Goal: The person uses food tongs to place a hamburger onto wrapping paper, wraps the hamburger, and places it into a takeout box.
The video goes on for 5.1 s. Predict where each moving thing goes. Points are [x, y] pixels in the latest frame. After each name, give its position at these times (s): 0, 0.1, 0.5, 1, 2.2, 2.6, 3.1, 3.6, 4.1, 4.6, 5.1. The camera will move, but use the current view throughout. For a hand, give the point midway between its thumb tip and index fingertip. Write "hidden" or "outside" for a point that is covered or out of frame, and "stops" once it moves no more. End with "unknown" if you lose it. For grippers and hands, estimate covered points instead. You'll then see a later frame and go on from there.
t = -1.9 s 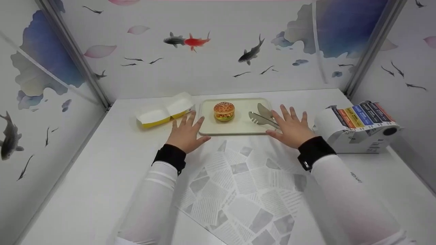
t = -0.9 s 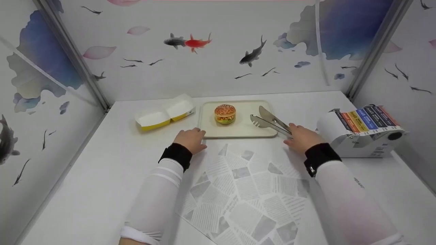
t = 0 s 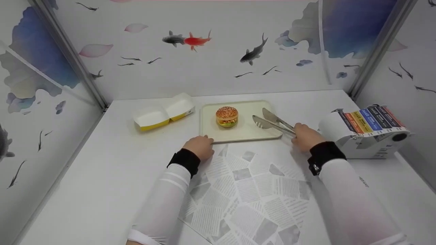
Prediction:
metal food tongs: [278, 124] [278, 119] [270, 110] [258, 118] [248, 123] [247, 124] [247, 123] [260, 119] [272, 124] [274, 141] [278, 167]
sesame bun hamburger: [227, 117] [227, 117] [227, 117] [227, 117] [227, 117] [227, 118] [226, 116] [237, 111] [243, 116] [239, 133] [240, 163]
left hand: [216, 147] [216, 147] [217, 148] [217, 148] [217, 147] [216, 147] [217, 147] [217, 148] [217, 152] [213, 182] [209, 191]
right hand: [298, 137] [298, 133] [289, 119] [272, 124] [261, 125] [262, 126] [265, 126] [281, 123] [297, 129] [298, 144] [305, 166]

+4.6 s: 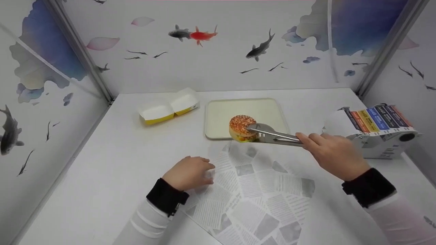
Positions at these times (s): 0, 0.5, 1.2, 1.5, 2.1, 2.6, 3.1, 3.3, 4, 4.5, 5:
metal food tongs: [278, 137] [281, 162] [282, 175] [283, 176] [291, 170] [296, 137] [293, 124] [286, 125] [287, 125] stops
sesame bun hamburger: [243, 129] [243, 157] [243, 175] [243, 176] [248, 175] stops
left hand: [216, 177] [211, 185] [210, 184] [211, 184] [211, 184] [211, 184] [210, 184] [210, 184] [211, 184] [214, 187] [215, 187]
right hand: [302, 142] [309, 164] [308, 173] [307, 175] [316, 169] [316, 150] [307, 140] [302, 140] [300, 136] [267, 151] [257, 154]

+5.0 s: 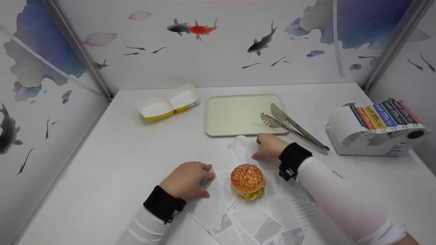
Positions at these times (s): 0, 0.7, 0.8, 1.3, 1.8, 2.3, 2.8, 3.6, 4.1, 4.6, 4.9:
newsprint wrapping paper: [251, 203] [251, 200] [251, 196] [250, 194] [251, 195] [254, 203] [257, 207] [255, 194] [255, 193] [254, 176] [249, 173]
left hand: [215, 186] [214, 181] [212, 177] [229, 151] [237, 153] [238, 169] [250, 186] [247, 170] [247, 170] [243, 167] [247, 157]
right hand: [258, 152] [261, 142] [261, 141] [266, 145] [268, 150] [270, 165] [271, 173] [285, 207] [284, 210] [277, 175] [271, 156]

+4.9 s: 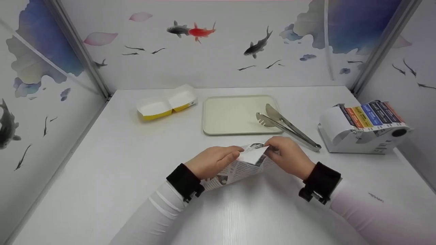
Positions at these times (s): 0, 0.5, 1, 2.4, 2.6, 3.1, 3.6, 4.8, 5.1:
newsprint wrapping paper: [247, 165] [247, 163] [243, 163] [251, 162] [252, 163] [257, 162] [258, 164] [262, 163] [262, 163]
left hand: [244, 153] [245, 152] [243, 146] [247, 161] [247, 162] [249, 162] [256, 162] stops
right hand: [267, 153] [263, 146] [251, 162] [257, 159] [260, 157] [300, 147] [306, 159] [297, 138] [290, 147]

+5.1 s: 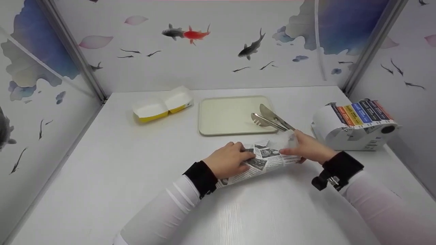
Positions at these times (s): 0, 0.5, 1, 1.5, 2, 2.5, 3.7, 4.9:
newsprint wrapping paper: [258, 161] [257, 162] [256, 162] [251, 164] [243, 163] [237, 163] [240, 160] [224, 167]
left hand: [255, 161] [255, 161] [255, 162] [255, 165] [239, 163] [233, 158] [238, 168] [210, 162]
right hand: [285, 146] [280, 149] [279, 146] [258, 156] [255, 157] [251, 161] [254, 176] [242, 164]

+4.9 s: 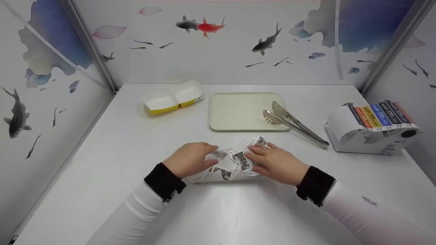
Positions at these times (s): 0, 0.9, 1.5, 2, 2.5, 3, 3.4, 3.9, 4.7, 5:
newsprint wrapping paper: [234, 163] [232, 165] [232, 164] [232, 163] [237, 161] [242, 162] [243, 162] [251, 159] stops
left hand: [221, 157] [197, 173] [199, 172] [200, 159] [224, 138] [246, 141] [251, 142] [256, 155] [252, 162] [243, 163]
right hand: [252, 162] [252, 163] [252, 164] [252, 163] [249, 165] [248, 165] [251, 163] [261, 156] [264, 151] [266, 152]

